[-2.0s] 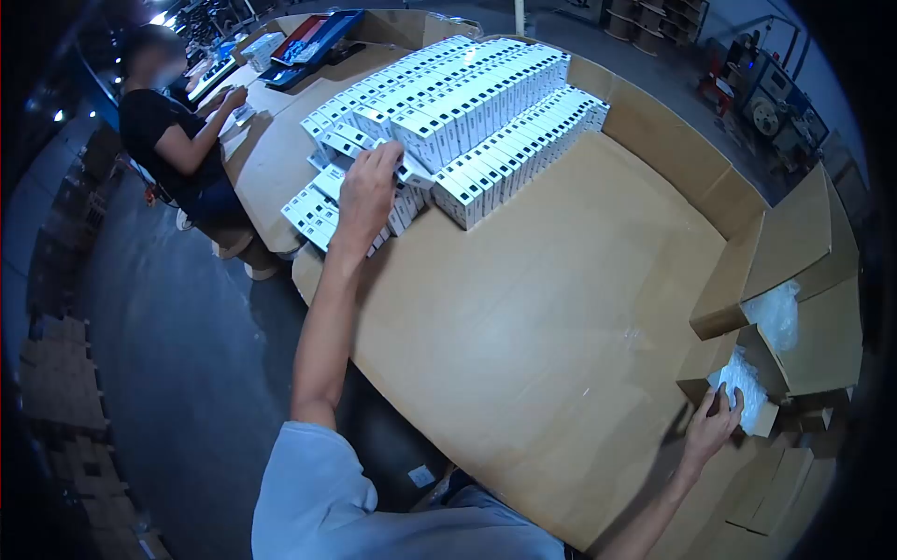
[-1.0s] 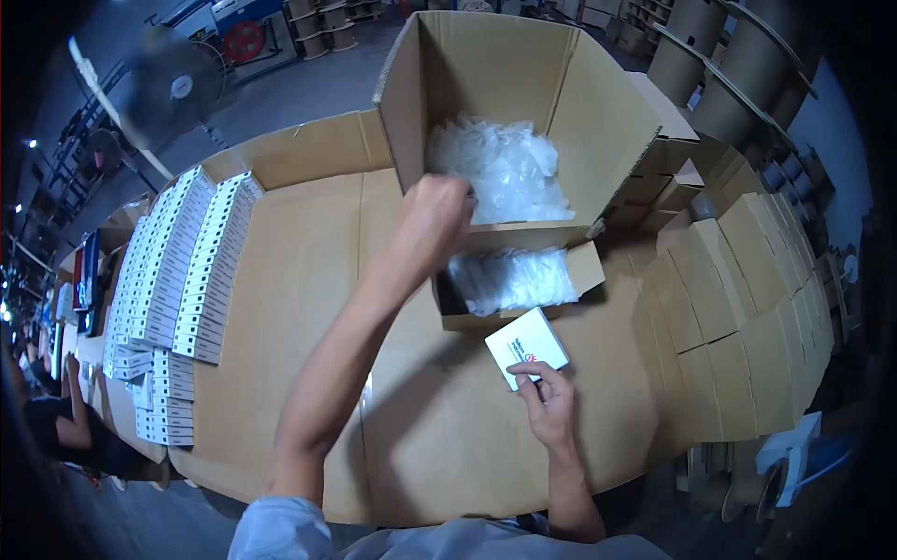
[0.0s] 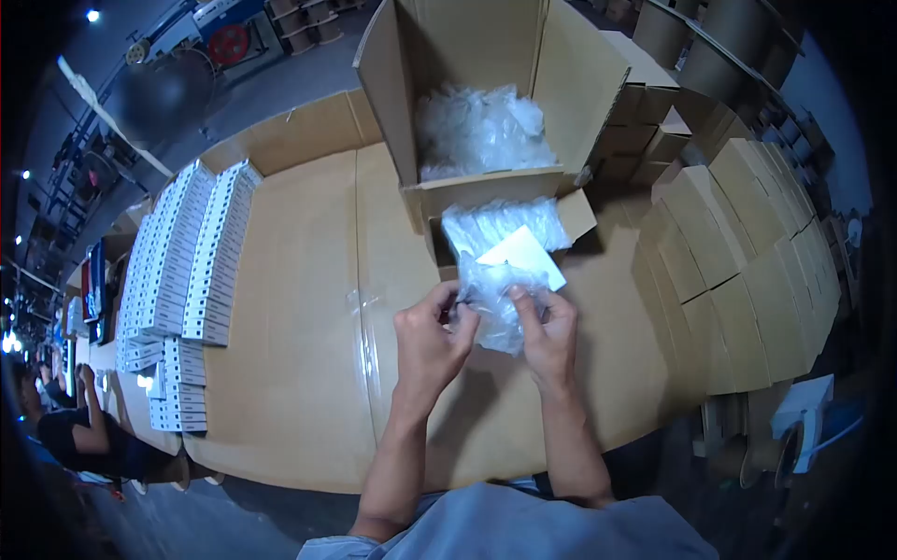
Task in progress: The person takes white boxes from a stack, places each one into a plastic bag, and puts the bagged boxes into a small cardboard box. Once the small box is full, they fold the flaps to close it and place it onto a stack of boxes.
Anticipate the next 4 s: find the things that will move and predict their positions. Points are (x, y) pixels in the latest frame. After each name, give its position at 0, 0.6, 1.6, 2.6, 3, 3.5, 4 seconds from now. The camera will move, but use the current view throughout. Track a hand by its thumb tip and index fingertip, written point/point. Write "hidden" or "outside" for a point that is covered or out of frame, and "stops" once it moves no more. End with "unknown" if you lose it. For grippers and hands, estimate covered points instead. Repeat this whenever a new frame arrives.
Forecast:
white box with logo: (521, 267) (474, 299) (478, 321) (470, 333) (467, 345) (474, 334) (480, 298)
clear plastic bag: (491, 301) (434, 347) (448, 362) (446, 390) (435, 377) (433, 354) (446, 369)
left hand: (464, 305)/(465, 288) (394, 316)/(395, 324) (424, 348)/(429, 327) (420, 344)/(421, 346) (398, 325)/(396, 322) (448, 381)/(412, 329) (454, 389)/(425, 348)
right hand: (514, 288)/(505, 292) (483, 311)/(469, 321) (461, 351)/(470, 343) (455, 365)/(469, 357) (458, 382)/(465, 377) (454, 377)/(466, 369) (488, 332)/(529, 279)

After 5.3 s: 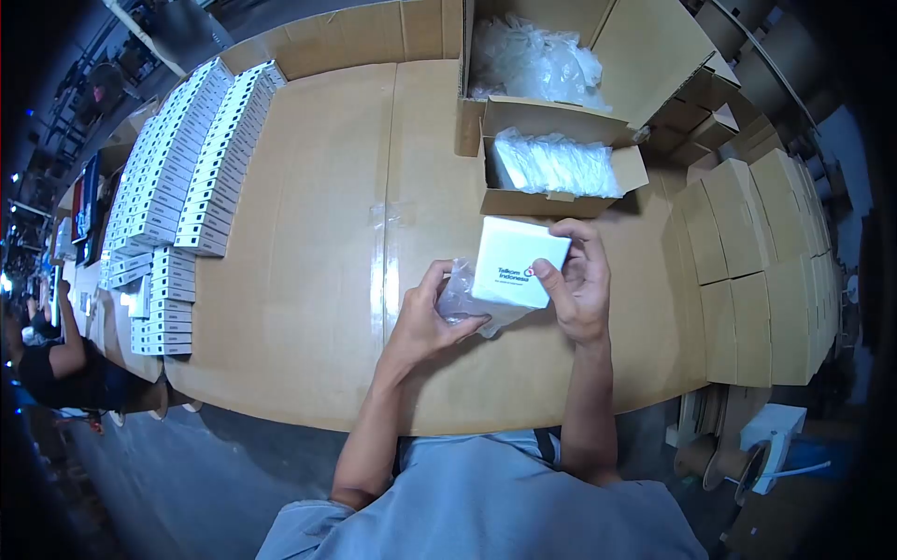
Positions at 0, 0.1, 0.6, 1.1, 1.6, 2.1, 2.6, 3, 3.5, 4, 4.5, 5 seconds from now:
white box with logo: (519, 263) (508, 265) (484, 263) (481, 266) (477, 285) (483, 294) (487, 287) (479, 294) (487, 298) (512, 150) (515, 177) (507, 160)
clear plastic bag: (476, 304) (483, 309) (475, 311) (479, 293) (479, 277) (483, 290) (489, 282) (479, 292) (487, 298) (512, 150) (515, 177) (507, 160)
left hand: (488, 318)/(466, 268) (492, 322)/(473, 273) (453, 275)/(462, 261) (432, 269)/(437, 235) (430, 272)/(427, 230) (463, 285)/(474, 279) (449, 269)/(468, 277) (436, 272)/(430, 242) (471, 306)/(468, 269) (258, 273)/(238, 251) (169, 292)/(150, 277) (195, 269)/(183, 248)
right hand: (534, 266)/(552, 230) (524, 262)/(539, 230) (504, 285)/(525, 240) (518, 279)/(522, 270) (495, 294)/(506, 259) (500, 298)/(496, 287) (501, 311)/(493, 290) (500, 310)/(499, 284) (522, 302)/(523, 286) (527, 181)/(544, 156) (508, 175)/(509, 157) (504, 207)/(505, 173)

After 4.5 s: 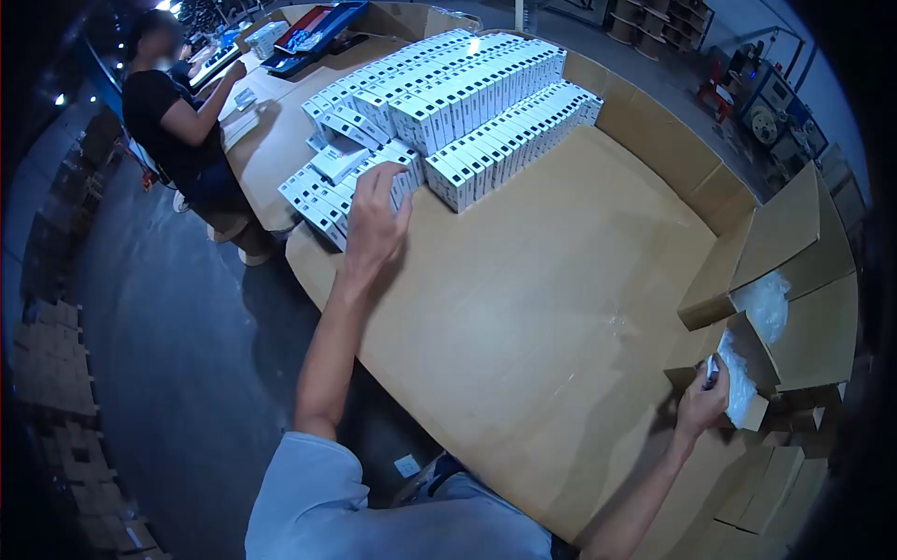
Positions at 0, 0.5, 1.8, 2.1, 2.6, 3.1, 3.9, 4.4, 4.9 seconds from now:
white box with logo: (444, 188) (442, 186) (715, 447) (723, 450) (738, 412) (671, 442) (684, 449) (670, 449) (654, 456)
clear plastic bag: hidden hidden hidden (788, 298) (730, 419) (654, 436) (671, 468) (649, 469) (638, 460)
left hand: (405, 197)/(403, 167) (440, 203)/(452, 178) (758, 307)/(769, 314) (779, 302)/(781, 295) (747, 398)/(740, 393) (653, 444)/(648, 439) (660, 483)/(684, 473) (660, 449)/(669, 444) (664, 423)/(662, 417)
right hand: (707, 367)/(716, 355) (688, 384)/(704, 362) (715, 458)/(717, 450) (721, 460)/(724, 451) (729, 428)/(726, 428) (672, 455)/(658, 457) (681, 459)/(670, 465) (666, 460)/(660, 465) (642, 468)/(642, 470)

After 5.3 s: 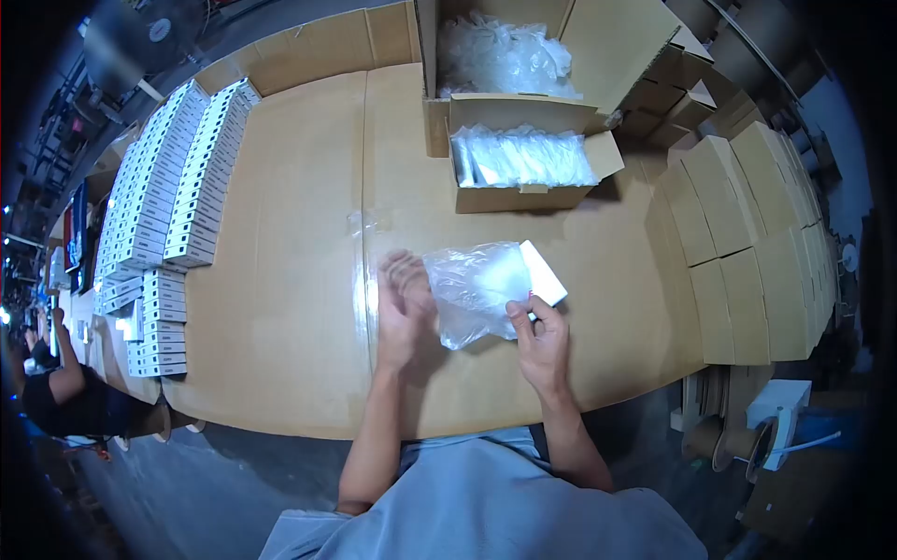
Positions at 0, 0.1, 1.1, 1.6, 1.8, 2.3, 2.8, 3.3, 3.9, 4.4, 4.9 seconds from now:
white box with logo: (528, 279) (527, 277) (516, 259) (475, 270) (475, 268) (476, 296) (475, 297) (470, 293) (470, 300) (476, 299) (488, 146)
clear plastic bag: (474, 291) (473, 289) (485, 316) (475, 318) (475, 312) (476, 298) (475, 290) (471, 287) (470, 296) (476, 299) (488, 146)
left hand: (423, 284)/(411, 258) (461, 306)/(443, 271) (492, 333)/(476, 288) (461, 295)/(462, 280) (436, 284)/(458, 272) (420, 273)/(440, 245) (428, 274)/(440, 242) (442, 279)/(449, 274) (425, 271)/(451, 265) (462, 298)/(467, 278) (406, 269)/(393, 240)
right hand: (503, 306)/(510, 319) (504, 304)/(509, 317) (528, 264)/(555, 234) (510, 277)/(519, 245) (505, 297)/(516, 267) (519, 292)/(522, 283) (492, 310)/(494, 278) (530, 273)/(529, 266) (490, 316)/(485, 288) (503, 303)/(496, 280) (499, 178)/(512, 144)

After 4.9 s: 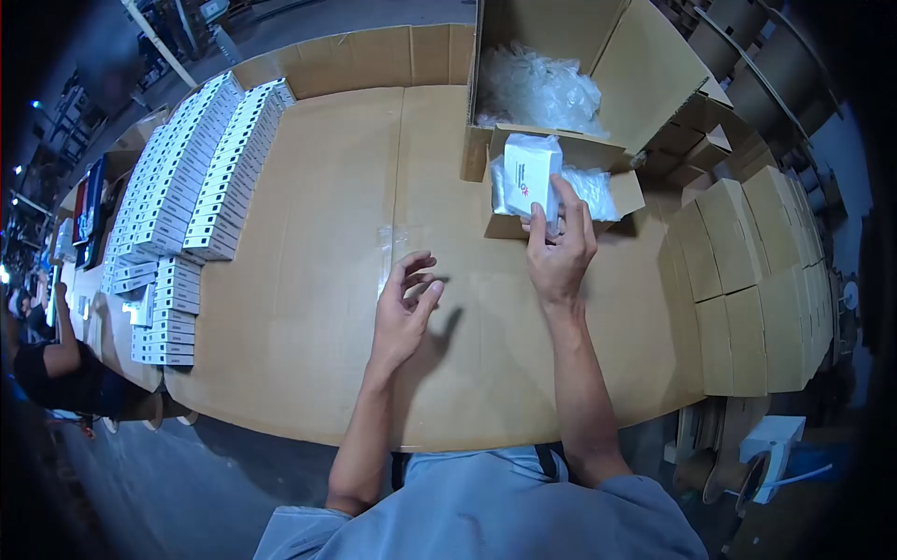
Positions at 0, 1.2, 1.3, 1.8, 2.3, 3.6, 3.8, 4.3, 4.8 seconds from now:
white box with logo: (531, 178) (497, 190) (502, 190) (495, 190) (483, 259) hidden hidden hidden hidden
clear plastic bag: (531, 178) (497, 190) (502, 190) (495, 190) (483, 259) hidden hidden hidden hidden
small cardboard box: (561, 195) (561, 195) (563, 196) (556, 201) (552, 273) stops
left hand: (439, 287)/(429, 257) (481, 185)/(482, 170) (495, 192)/(482, 169) (485, 184)/(481, 188) (504, 315)/(487, 235) (538, 287)/(488, 221) (531, 311)/(492, 262) (514, 288)/(493, 267) (506, 290)/(499, 284)
right hand: (537, 209)/(553, 179) (490, 232)/(510, 178) (496, 242)/(517, 185) (625, 200)/(619, 212) (594, 313)/(613, 281) (559, 297)/(595, 261) (567, 291)/(602, 267) (549, 321)/(567, 309) (579, 319)/(588, 310)

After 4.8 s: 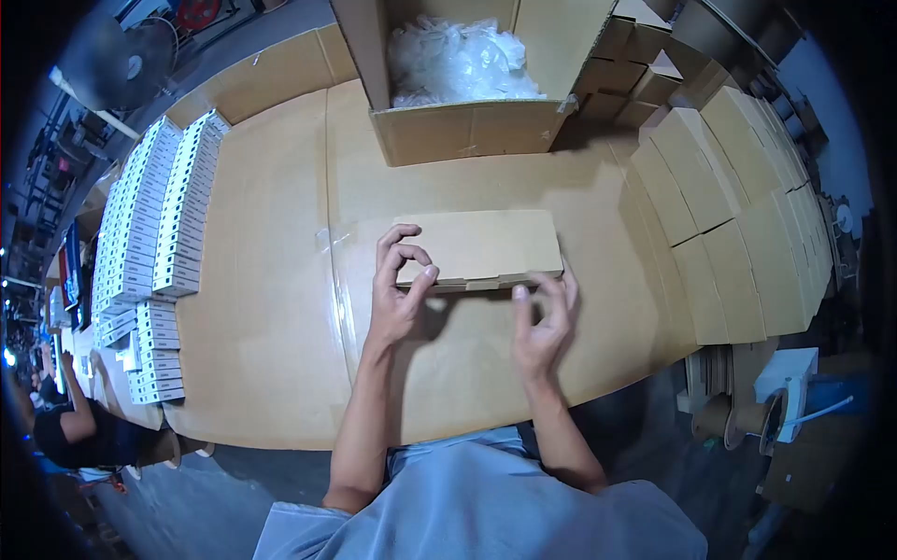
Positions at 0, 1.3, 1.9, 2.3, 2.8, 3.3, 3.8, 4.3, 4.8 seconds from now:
small cardboard box: (478, 251) (475, 249) (474, 249) (474, 249) (700, 162) (721, 139) (727, 145) (711, 138) (711, 138)
left hand: (434, 272)/(425, 267) (464, 297)/(458, 289) (472, 284)/(450, 272) (439, 283)/(402, 243) (668, 155)/(646, 92) (721, 138)/(698, 78) (731, 147)/(714, 87) (625, 36)/(614, 18) (638, 40)/(647, 17)
right hand: (521, 288)/(528, 278) (500, 287)/(508, 286) (509, 283)/(534, 256) (521, 287)/(530, 240) (726, 235)/(762, 207) (777, 206)/(806, 184) (784, 303)/(809, 287) (720, 70)/(730, 52) (666, 73)/(673, 64)

